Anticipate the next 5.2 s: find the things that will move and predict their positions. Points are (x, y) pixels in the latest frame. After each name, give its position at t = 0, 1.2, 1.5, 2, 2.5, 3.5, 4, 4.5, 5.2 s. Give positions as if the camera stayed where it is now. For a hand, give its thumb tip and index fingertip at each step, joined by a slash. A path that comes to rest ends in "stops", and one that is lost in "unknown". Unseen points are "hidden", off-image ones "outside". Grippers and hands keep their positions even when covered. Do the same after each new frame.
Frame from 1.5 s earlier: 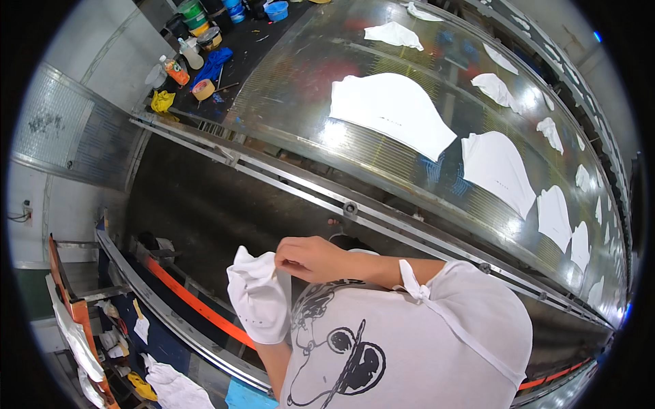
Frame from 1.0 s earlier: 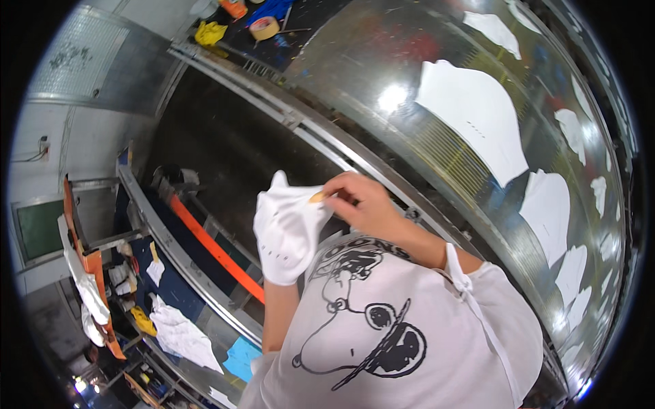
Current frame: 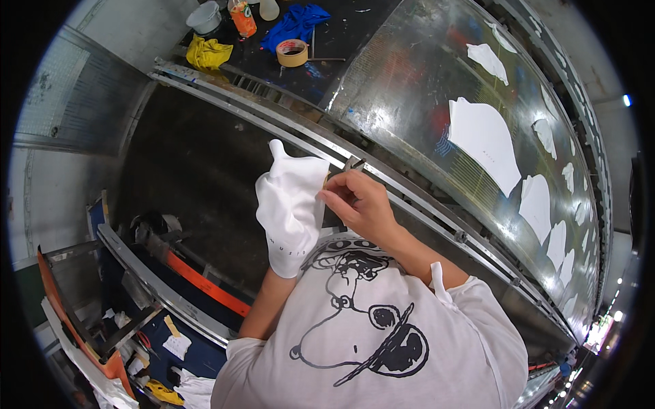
white fabric sleeve piece: (292, 208) (276, 213) (274, 211) (274, 211) (332, 210) (290, 210) (290, 210) (290, 210) (242, 263)
small piece of tan tape: (325, 182) (297, 196) (306, 197) (324, 174) (303, 198) hidden hidden hidden hidden
left hand: (317, 191)/(303, 166) (299, 205)/(269, 175) (284, 202)/(266, 163) (266, 221)/(260, 201) (298, 191)/(307, 180) (283, 246)/(286, 246) (303, 225)/(301, 227) (288, 217)/(286, 216) (235, 263)/(240, 253)
right hand: (326, 196)/(332, 189) (324, 189)/(319, 191) (318, 193)/(316, 184) (335, 174)/(334, 166) (306, 198)/(304, 182) (344, 223)/(348, 224) (377, 248)/(381, 247) (387, 250)/(391, 247) (305, 222)/(305, 216)

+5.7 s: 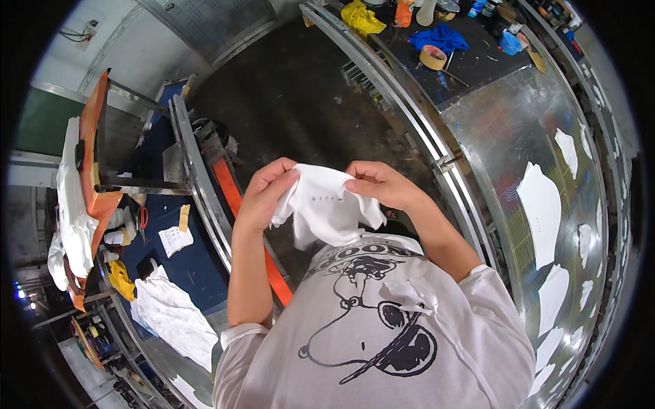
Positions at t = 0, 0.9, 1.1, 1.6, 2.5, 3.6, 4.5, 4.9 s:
white fabric sleeve piece: (327, 204) (398, 195) (399, 189) (396, 175) (376, 203) (360, 191) (297, 221) (333, 209)
small piece of tan tape: hidden hidden (389, 198) (354, 161) hidden (392, 168) hidden hidden
left hand: (295, 173)/(303, 174) (339, 180)/(358, 181) (360, 187)/(385, 196) (346, 170)/(355, 160) (367, 199)/(369, 194) (329, 181)/(334, 179) (283, 210)/(289, 209) (324, 195)/(332, 196)
right hand: (344, 187)/(345, 187) (437, 161)/(429, 167) (439, 156)/(433, 162) (448, 169)/(442, 167) (383, 194)/(382, 193) (400, 168)/(395, 174) (382, 98)/(398, 83) (349, 187)/(356, 164)

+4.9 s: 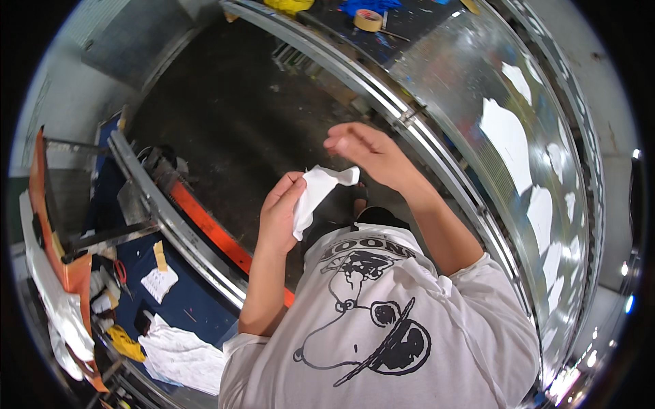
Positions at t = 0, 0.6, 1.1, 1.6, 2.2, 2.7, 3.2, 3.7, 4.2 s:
white fabric sleeve piece: (317, 193) (472, 224) (533, 223) (528, 147) (483, 114) (506, 121) (516, 82) (473, 85) (469, 81)
left hand: (302, 182)/(311, 180) (450, 214)/(448, 212) (500, 200)/(492, 197) (492, 111)/(485, 107) (464, 93)/(458, 91) (468, 128)/(476, 141) (472, 31)/(469, 31) (417, 50)/(406, 49) (467, 122)/(457, 120)
right hand: (328, 164)/(325, 140) (459, 240)/(448, 220) (522, 251)/(517, 244) (530, 183)/(524, 179) (493, 164)/(490, 166) (526, 161)/(520, 157) (545, 123)/(539, 120) (495, 138)/(489, 140) (514, 197)/(512, 202)

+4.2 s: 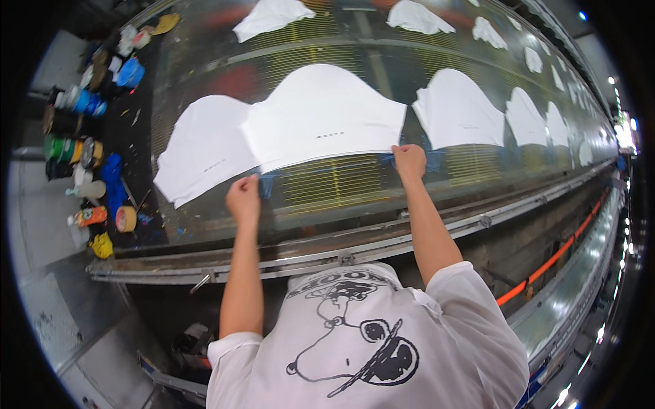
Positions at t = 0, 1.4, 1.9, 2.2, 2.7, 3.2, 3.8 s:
stack of white printed sleeve pieces: (323, 115) (319, 115) (320, 116) (339, 112) (379, 62) (239, 152) (212, 149)
left hand: (253, 176)/(248, 181) (257, 170)/(253, 176) (271, 164)/(266, 173) (322, 140)/(323, 150) (250, 93)/(262, 101) (132, 175)/(142, 171) (177, 202)/(176, 205)
right hand: (397, 147)/(402, 152) (385, 141)/(385, 139) (387, 140)/(387, 139) (414, 135)/(412, 136) (493, 106)/(484, 94) (345, 86)/(339, 86) (280, 146)/(283, 145)

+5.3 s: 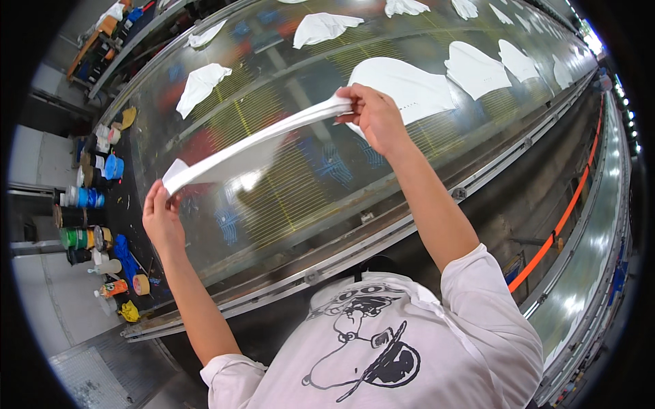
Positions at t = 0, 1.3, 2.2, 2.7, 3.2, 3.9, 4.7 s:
thick stack of white printed sleeve pieces: hidden (558, 70) (558, 70) (558, 70) (558, 70) (558, 69) (583, 70)
left hand: (162, 190)/(162, 182) (528, 142)/(523, 143) (585, 131)/(583, 132) (572, 99)/(571, 101) (573, 81)/(572, 82) (572, 88)/(570, 89) (573, 69)/(571, 70)
right hand: (350, 94)/(340, 99) (555, 200)/(553, 203) (569, 189)/(566, 190) (594, 120)/(591, 121) (583, 93)/(581, 95) (564, 79)/(564, 80) (585, 68)/(584, 66)

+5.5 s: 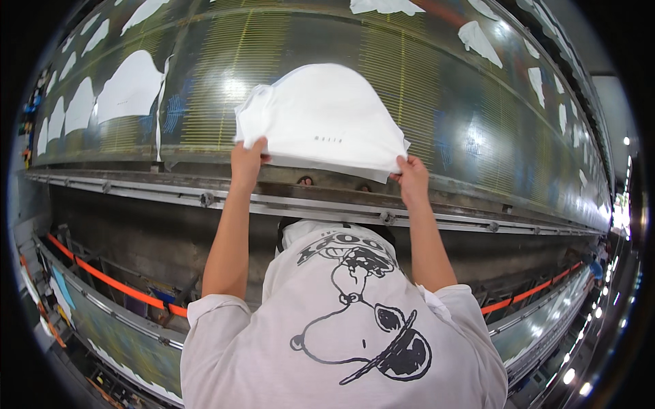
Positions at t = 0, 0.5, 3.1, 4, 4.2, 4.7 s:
thick stack of white printed sleeve pieces: (323, 121) (319, 126) (333, 146) (328, 150) (337, 122) (331, 121)
left hand: (264, 137)/(261, 138) (259, 160)/(248, 161) (241, 134)/(251, 131) (261, 167)/(257, 159) (256, 124)/(257, 119) (290, 154)/(294, 140)
right hand: (401, 156)/(400, 156) (386, 177)/(393, 179) (448, 154)/(439, 138) (414, 190)/(413, 185) (429, 155)/(423, 151) (387, 200)/(387, 185)

